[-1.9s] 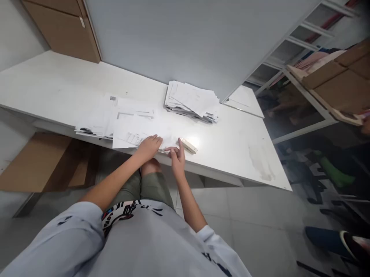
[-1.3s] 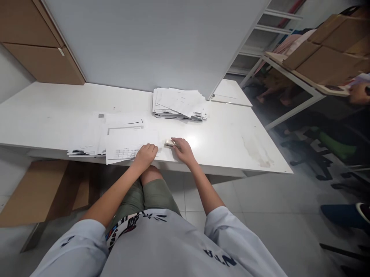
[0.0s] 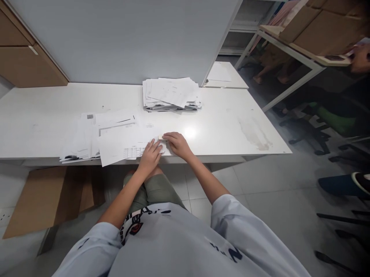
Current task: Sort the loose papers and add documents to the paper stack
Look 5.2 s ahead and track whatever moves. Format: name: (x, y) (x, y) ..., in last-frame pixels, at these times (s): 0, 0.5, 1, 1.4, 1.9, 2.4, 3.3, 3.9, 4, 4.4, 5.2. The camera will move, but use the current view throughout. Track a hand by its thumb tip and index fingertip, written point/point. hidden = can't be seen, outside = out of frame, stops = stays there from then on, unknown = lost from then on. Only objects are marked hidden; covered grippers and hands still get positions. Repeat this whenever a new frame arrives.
document with printed table: (127, 147) (126, 146) (126, 148) (114, 156) (107, 145) (156, 70) (169, 91) (172, 94) stops
bordered certificate sheets: (113, 129) (113, 129) (113, 129) (113, 129) (113, 129) (113, 129) (113, 129) (116, 141) (123, 148) (127, 165) (115, 157)
left hand: (160, 152)/(163, 147) (155, 153)/(152, 140) (117, 165)/(124, 153) (117, 168)/(122, 153) (92, 164)/(97, 152) (151, 88)/(159, 78) (159, 99)/(149, 89) (111, 158)/(109, 146) (110, 167)/(117, 155) (108, 167)/(108, 155) (117, 166)/(114, 165)
right hand: (169, 141)/(161, 138) (167, 141)/(161, 139) (174, 156)/(167, 153) (138, 161)/(134, 150) (167, 162)/(158, 167) (162, 178)/(159, 182) (185, 87)/(189, 91) (172, 170)/(168, 172) (155, 177)/(151, 179) (146, 164)/(148, 165) (121, 139)/(119, 130)

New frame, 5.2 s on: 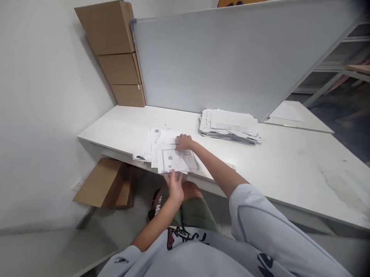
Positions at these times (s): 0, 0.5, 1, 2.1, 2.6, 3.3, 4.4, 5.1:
bordered certificate sheets: (176, 160) (174, 165) (179, 173) (188, 135) (210, 175) (209, 216) (201, 193) (194, 197)
left hand: (171, 169)/(167, 167) (172, 169)/(169, 166) (174, 186)/(168, 180) (177, 138)/(173, 133) (186, 173)/(191, 169) (192, 208)/(194, 202) (189, 182)/(183, 167) (182, 176)/(176, 165)
right hand: (176, 148)/(176, 140) (177, 151)/(178, 150) (196, 168)/(193, 165) (199, 136)/(198, 135) (227, 138)/(210, 136) (229, 177)/(204, 171) (208, 191)/(210, 174) (201, 192)/(207, 171)

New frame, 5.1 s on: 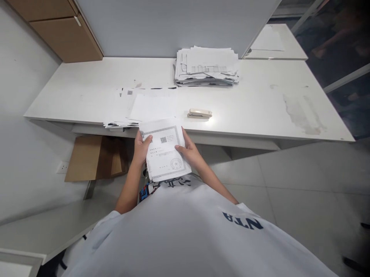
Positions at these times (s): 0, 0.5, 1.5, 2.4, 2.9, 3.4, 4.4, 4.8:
bordered certificate sheets: (165, 150) (166, 141) (186, 123) (178, 127) (183, 57) (206, 48) (205, 56) (205, 56)
blank white sheets: (153, 106) (153, 106) (153, 106) (153, 106) (153, 106) (153, 106) (163, 122) (172, 134)
left hand: (154, 135)/(148, 126) (157, 130)/(154, 125) (194, 97)/(195, 84) (159, 80)/(162, 78) (149, 87)/(152, 87) (148, 87)/(152, 88) (160, 137)/(160, 129) (141, 142)/(143, 144)
right hand: (175, 145)/(179, 125) (175, 137)/(174, 125) (195, 130)/(195, 133) (193, 132)/(186, 127) (214, 48)/(209, 36) (190, 51)/(192, 48) (174, 133)/(173, 133) (182, 146)/(183, 145)

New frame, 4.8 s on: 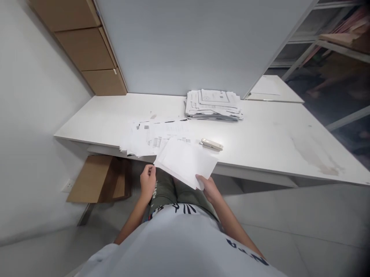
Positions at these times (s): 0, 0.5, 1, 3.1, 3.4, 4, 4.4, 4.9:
blank white sheets: (186, 162) (191, 156) (185, 158) (184, 199) (185, 199) (190, 193) (188, 191) (185, 196)
left hand: (155, 167)/(156, 168) (162, 157)/(160, 152) (158, 157)/(161, 153) (151, 183)/(161, 180) (151, 188)/(158, 182) (162, 181)/(163, 175) (167, 172)/(174, 175) (164, 177)/(168, 178)
right hand: (195, 175)/(195, 173) (199, 168)/(200, 165) (197, 168)/(198, 163) (203, 171)/(195, 171) (202, 178)/(199, 174) (207, 177)/(204, 170) (207, 171)/(202, 171) (200, 184)/(197, 183)

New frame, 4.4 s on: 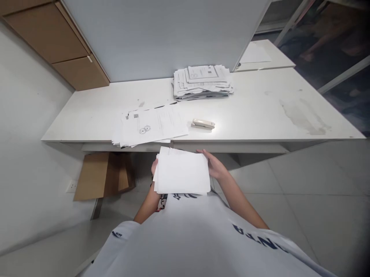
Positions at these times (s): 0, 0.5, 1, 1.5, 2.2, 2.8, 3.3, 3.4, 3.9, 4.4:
blank white sheets: (182, 172) (180, 177) (178, 179) (176, 166) (168, 129) (182, 127) (185, 129) (184, 129) (172, 118) (203, 64)
left hand: (161, 158)/(169, 160) (159, 163)/(163, 163) (159, 166)/(163, 166) (163, 167)/(160, 164) (160, 140)/(154, 137) (180, 136)/(175, 133) (190, 139)/(187, 142) (190, 139)/(187, 142) (163, 128)/(161, 131) (191, 64)/(186, 66)
right hand: (200, 150)/(196, 152) (195, 163)/(192, 163) (194, 170)/(191, 166) (193, 159)/(191, 152) (210, 132)/(208, 129) (201, 134)/(197, 133) (200, 125)/(195, 120) (198, 125)/(194, 122) (211, 127)/(200, 122) (212, 122)/(207, 113)

